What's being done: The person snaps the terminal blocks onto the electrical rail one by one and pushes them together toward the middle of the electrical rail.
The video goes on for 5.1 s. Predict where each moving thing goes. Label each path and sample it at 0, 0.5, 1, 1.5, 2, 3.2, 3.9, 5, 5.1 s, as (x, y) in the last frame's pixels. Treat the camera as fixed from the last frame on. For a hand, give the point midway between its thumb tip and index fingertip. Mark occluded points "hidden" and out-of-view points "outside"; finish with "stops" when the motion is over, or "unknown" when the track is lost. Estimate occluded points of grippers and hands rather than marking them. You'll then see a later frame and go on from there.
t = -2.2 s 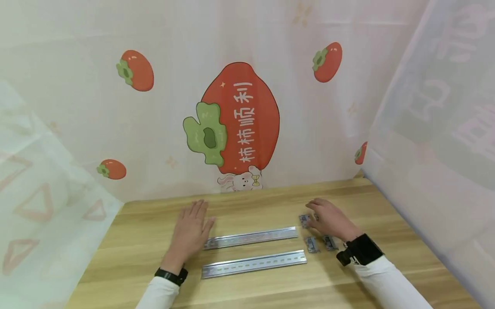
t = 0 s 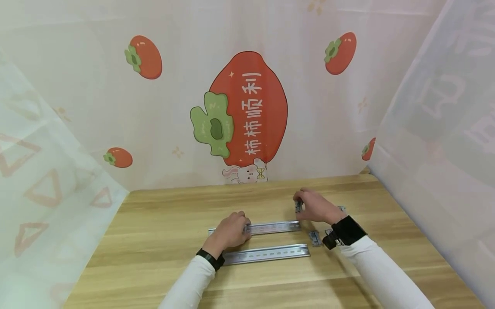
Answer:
gray terminal block: (299, 206) (280, 210) (262, 216) (255, 222) (252, 225) stops
right hand: (292, 210) (275, 212) (257, 219) (251, 224) (249, 225) (248, 228) (268, 217) (319, 217) (319, 217)

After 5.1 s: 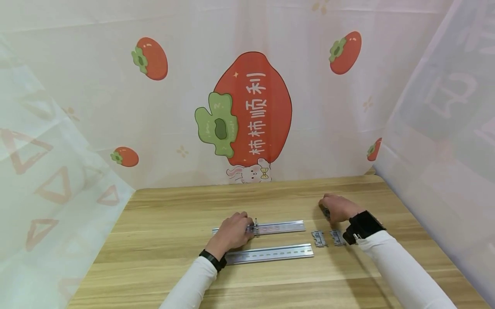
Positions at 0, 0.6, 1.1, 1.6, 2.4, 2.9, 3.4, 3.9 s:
gray terminal block: (327, 213) (327, 213) (328, 213) (328, 214) (311, 205) (300, 206) (288, 208) (280, 208)
right hand: (323, 218) (325, 220) (326, 219) (327, 219) (307, 210) (295, 208) (283, 210) (275, 210)

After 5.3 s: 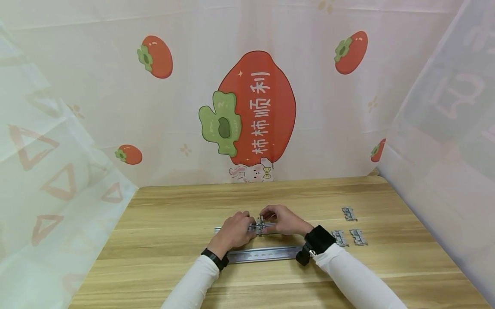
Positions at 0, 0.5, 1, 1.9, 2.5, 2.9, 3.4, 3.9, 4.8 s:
right hand: (258, 224) (258, 226) (258, 227) (257, 228) (256, 228) (256, 226) (264, 225) (316, 205) (340, 210)

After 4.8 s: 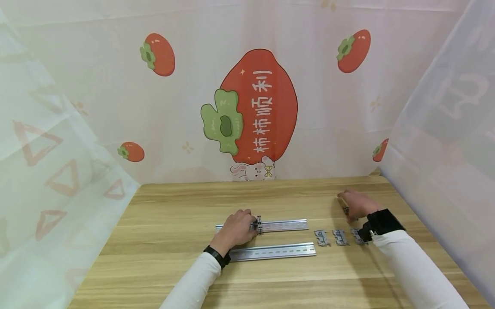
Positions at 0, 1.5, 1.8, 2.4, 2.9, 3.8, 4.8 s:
gray terminal block: (347, 210) (330, 200) (317, 202) (279, 212) (266, 217) (262, 223) (262, 225)
right hand: (341, 209) (326, 205) (310, 205) (274, 213) (262, 218) (258, 222) (258, 225)

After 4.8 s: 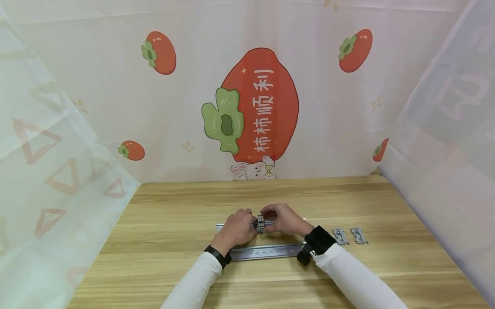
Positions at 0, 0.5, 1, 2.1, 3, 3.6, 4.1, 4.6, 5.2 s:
gray terminal block: hidden hidden hidden hidden (322, 236) (322, 236) (302, 231) (281, 235) (265, 243)
left hand: (253, 230) (253, 229) (254, 229) (247, 230) (255, 255) stops
right hand: (259, 224) (262, 227) (261, 228) (270, 228) (322, 239) (321, 239) (297, 234) (277, 239) (260, 246)

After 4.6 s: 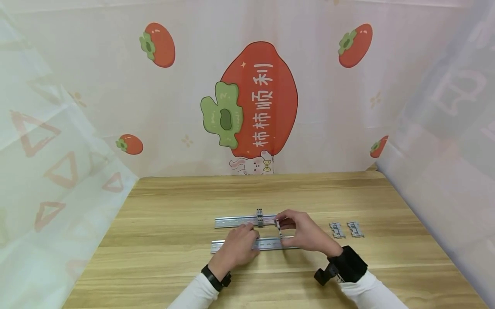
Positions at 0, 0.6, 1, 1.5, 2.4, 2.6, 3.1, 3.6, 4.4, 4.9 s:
gray terminal block: (279, 229) (263, 238) (261, 239) stops
gray terminal block: (337, 230) (337, 230) (337, 230) (337, 230) (337, 230) (337, 230) (337, 230) (336, 229) (332, 227) (286, 232)
right hand: (274, 233) (258, 240) (256, 240) (257, 241) (256, 244) (256, 244) (295, 233) (333, 232) (333, 234) (283, 234)

